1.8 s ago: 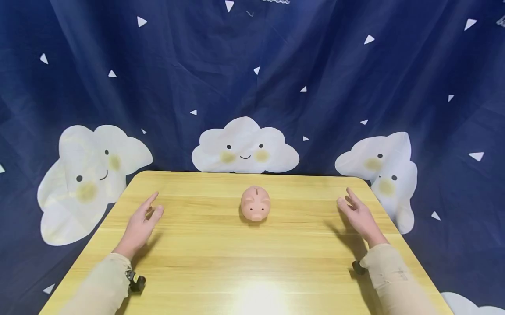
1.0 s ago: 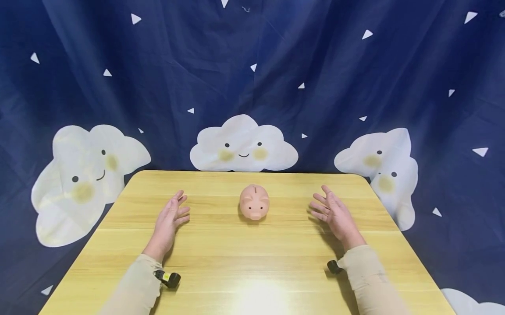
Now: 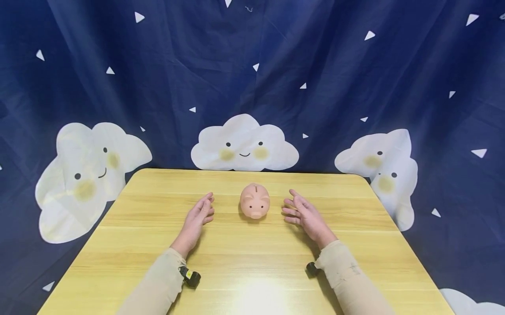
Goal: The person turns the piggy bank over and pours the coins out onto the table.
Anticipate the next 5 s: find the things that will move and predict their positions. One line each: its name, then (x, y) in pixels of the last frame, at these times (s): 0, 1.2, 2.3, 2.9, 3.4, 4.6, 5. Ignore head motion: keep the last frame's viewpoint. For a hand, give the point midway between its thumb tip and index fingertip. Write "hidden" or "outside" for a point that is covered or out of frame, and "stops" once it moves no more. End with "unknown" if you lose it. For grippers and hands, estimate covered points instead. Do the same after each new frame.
left hand: (208, 198) (239, 195) (243, 194) (244, 196) (250, 201) stops
right hand: (292, 194) (273, 194) (262, 199) (262, 203) (260, 204) (259, 202) (262, 200)

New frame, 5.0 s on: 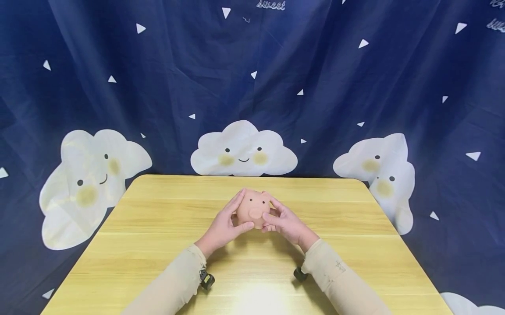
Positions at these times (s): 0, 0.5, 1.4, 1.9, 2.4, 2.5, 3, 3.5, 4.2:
round black plug: hidden hidden (250, 225) (248, 223) (250, 218) (250, 218) (250, 216) (245, 206) (247, 206)
right hand: (261, 204) (259, 206) (255, 203) (254, 206) (258, 201) (258, 202) (255, 202) (250, 207) (252, 207)

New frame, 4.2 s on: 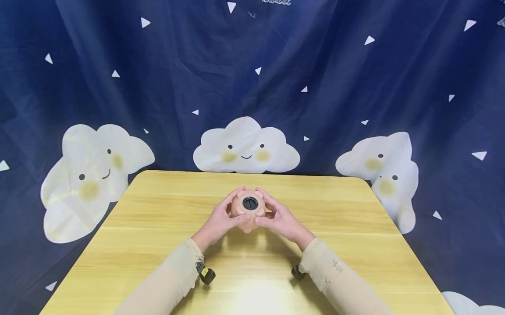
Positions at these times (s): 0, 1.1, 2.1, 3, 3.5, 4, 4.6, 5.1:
round black plug: (250, 203) (247, 202) (253, 208) (256, 210) (254, 208) (256, 209) stops
left hand: (246, 202) (243, 203) (251, 208) (252, 210) (250, 208) (253, 210) stops
right hand: (255, 204) (252, 205) (253, 209) (256, 213) (257, 209) (256, 213) (258, 217) (261, 216)

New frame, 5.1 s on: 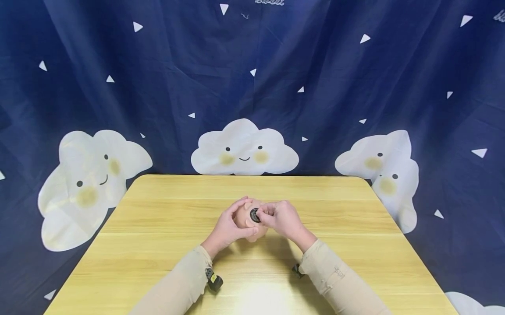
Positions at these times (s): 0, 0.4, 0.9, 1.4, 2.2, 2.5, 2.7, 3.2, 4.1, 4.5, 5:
round black plug: (256, 215) (268, 205) (299, 194) (301, 202) (301, 207) stops
left hand: (253, 215) (249, 215) (248, 216) (247, 215) (248, 216) (248, 216) (248, 215) (248, 214) (243, 207) stops
right hand: (259, 218) (267, 206) (299, 195) (304, 207) (304, 210) (300, 205) (290, 201) (267, 208) (260, 207) stops

